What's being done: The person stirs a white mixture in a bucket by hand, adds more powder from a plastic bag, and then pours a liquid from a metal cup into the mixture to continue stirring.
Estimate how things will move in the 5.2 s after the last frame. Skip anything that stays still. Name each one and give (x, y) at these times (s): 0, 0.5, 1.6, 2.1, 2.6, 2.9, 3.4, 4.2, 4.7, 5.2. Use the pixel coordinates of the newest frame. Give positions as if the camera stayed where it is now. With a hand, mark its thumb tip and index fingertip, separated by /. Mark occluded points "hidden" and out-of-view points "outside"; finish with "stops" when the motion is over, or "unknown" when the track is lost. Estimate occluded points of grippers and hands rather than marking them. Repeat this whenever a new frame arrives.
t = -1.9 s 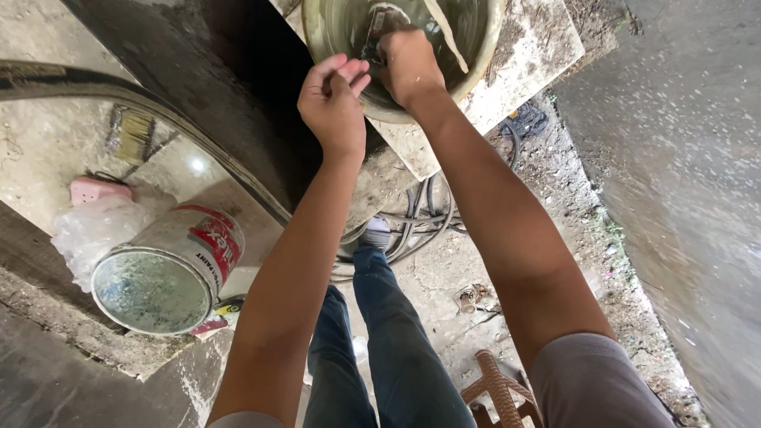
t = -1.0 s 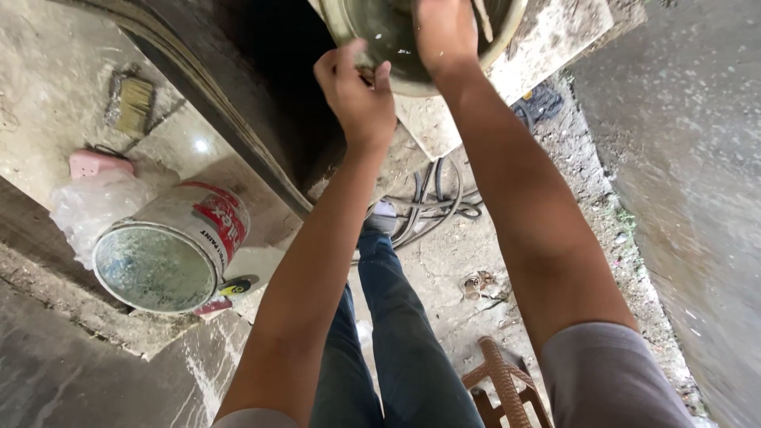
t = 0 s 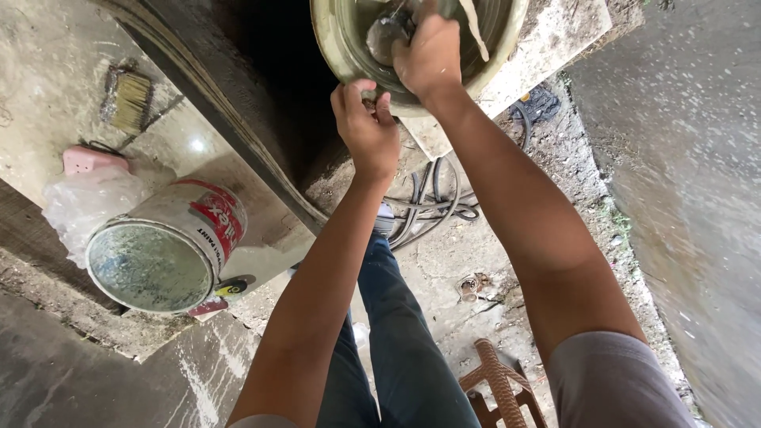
small metal cup: (388, 37) (410, 36) (419, 113) (378, 197) (304, 275) (295, 285) (294, 278) (278, 282) (233, 269) (242, 264)
left hand: (383, 91)/(371, 83) (382, 75)/(370, 64) (411, 141)/(390, 129) (368, 218)/(353, 204) (300, 287)/(294, 281) (290, 298)/(284, 291) (289, 283)/(286, 276) (250, 278)/(245, 268) (251, 274)/(249, 265) (256, 272)/(253, 263)
right hand: (401, 42)/(412, 28) (425, 31)/(425, 36) (445, 127)/(441, 129) (399, 213)/(399, 208) (324, 296)/(333, 273) (306, 300)/(314, 273) (293, 285)/(301, 262) (290, 280)/(287, 265) (255, 273)/(239, 249) (257, 271)/(250, 241)

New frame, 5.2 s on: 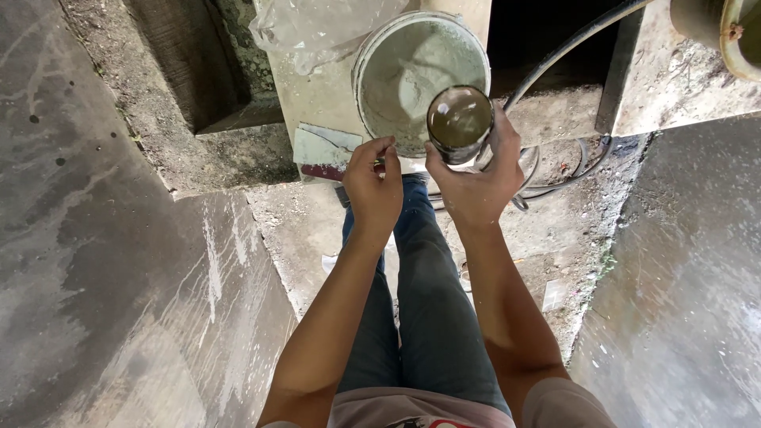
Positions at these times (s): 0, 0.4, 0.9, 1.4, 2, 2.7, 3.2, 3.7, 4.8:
small metal cup: (460, 122) (469, 153) (468, 174) (456, 170) (455, 139) (444, 139) (437, 138) stops
putty knife with yellow and black handle: (337, 144) (337, 144) (337, 144) (337, 144) (337, 144) (337, 144) (337, 144) (337, 144) (320, 138)
left hand: (391, 149)/(393, 138) (395, 154)/(395, 143) (398, 163)/(398, 154) (428, 179)/(422, 168) (436, 157)/(430, 144) (426, 151)/(421, 143) (400, 161)/(398, 150) (373, 176)/(372, 165) (332, 193)/(331, 182)
right hand: (430, 144)/(493, 104) (437, 169)/(504, 140) (440, 188)/(499, 164) (434, 181)/(481, 158) (432, 151)/(474, 127) (425, 154)/(460, 129) (436, 164)/(460, 140) (392, 173)/(393, 156) (337, 164)/(338, 138)

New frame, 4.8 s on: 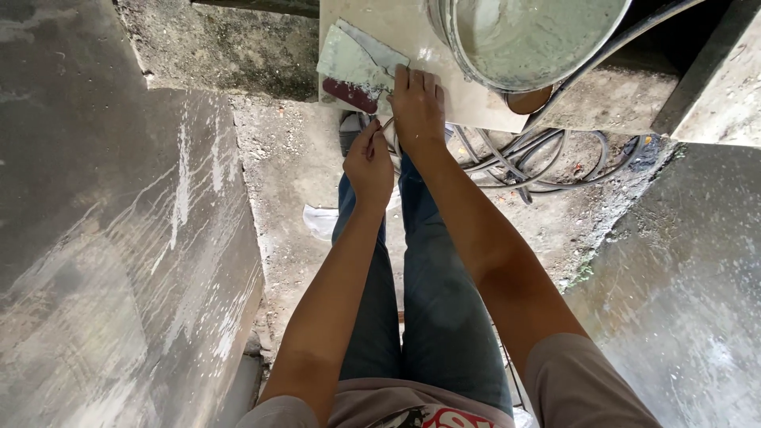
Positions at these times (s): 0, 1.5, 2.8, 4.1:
putty knife with yellow and black handle: (383, 63) (528, 4) outside outside
left hand: (379, 133)/(377, 120) outside outside outside
right hand: (387, 102)/(400, 70) (515, 59)/(544, 13) (500, 48)/(508, 33) (500, 31)/(506, 20)

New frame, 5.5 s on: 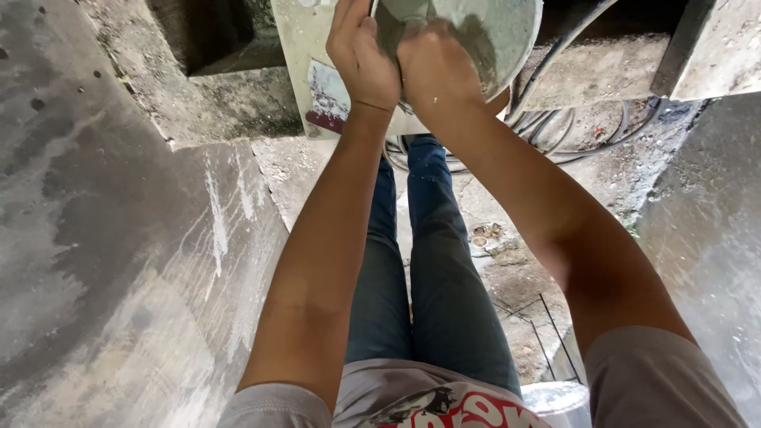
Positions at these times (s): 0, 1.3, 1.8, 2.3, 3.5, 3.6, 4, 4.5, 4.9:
putty knife with yellow and black handle: (413, 21) (419, 9) (464, 15) (471, 28) (464, 20) (457, 13) (443, 63) (442, 40) (442, 54)
white paint bucket with red label: (455, 38) (424, 42) (444, 34) (459, 32) (463, 31) (463, 30) (460, 33) (460, 38) (462, 31)
left hand: (366, 23)/outside (338, 28)/outside (362, 22)/outside (380, 28)/outside (375, 29)/outside (378, 26)/outside (375, 34)/outside (378, 34)/outside (372, 30)/outside
right hand: (428, 57)/(427, 31) (438, 47)/(433, 18) (480, 40)/(487, 26) (464, 54)/(484, 47) (484, 42)/(480, 43) (475, 47)/(474, 44) (473, 62)/(467, 61) (467, 66)/(461, 59) (454, 76)/(462, 49)

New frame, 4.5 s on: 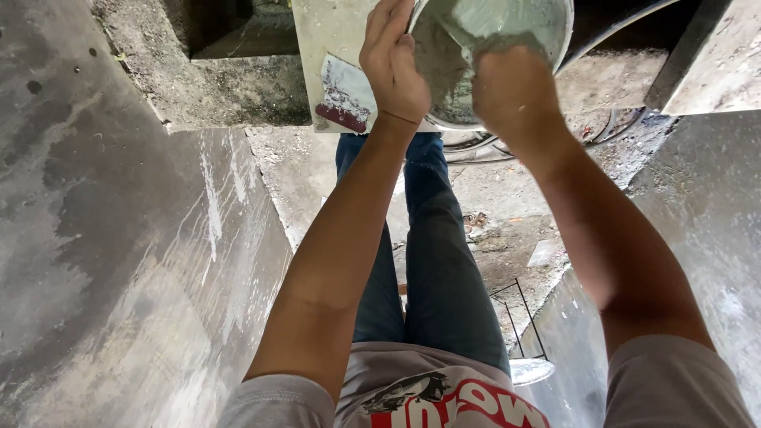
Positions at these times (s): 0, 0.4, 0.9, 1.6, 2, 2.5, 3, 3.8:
putty knife with yellow and black handle: (465, 48) (469, 66) (474, 46) (477, 12) (481, 8) (479, 7) (474, 25) hidden
white paint bucket with red label: (486, 50) (488, 42) (484, 43) (489, 39) (484, 40) (490, 32) (494, 42) (486, 58)
left hand: (403, 40)/outside (395, 34)/outside (391, 36)/outside (397, 25)/outside (393, 35)/outside (396, 30)/outside (403, 24)/outside (430, 4)/outside
right hand: (488, 75)/(482, 68) (479, 89)/(489, 62) (474, 77)/(480, 50) (483, 48)/(478, 39) (499, 37)/(497, 16) (489, 46)/(493, 3) (496, 45)/(494, 25) (503, 37)/(512, 9)

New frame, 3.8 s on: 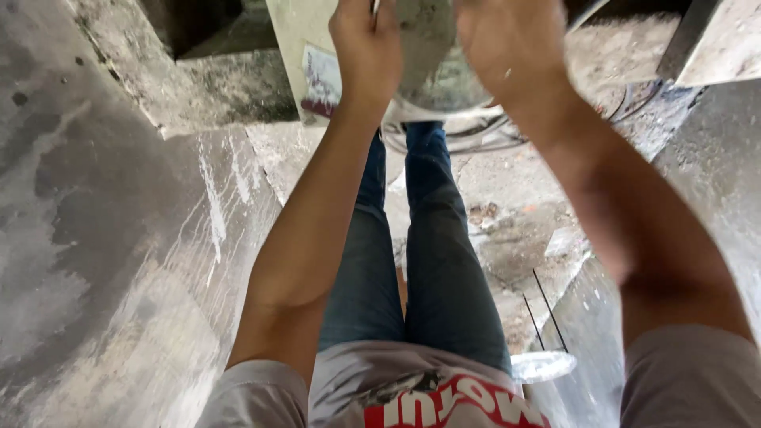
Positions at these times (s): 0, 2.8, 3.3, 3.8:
white paint bucket with red label: (458, 42) hidden (461, 36) (483, 56)

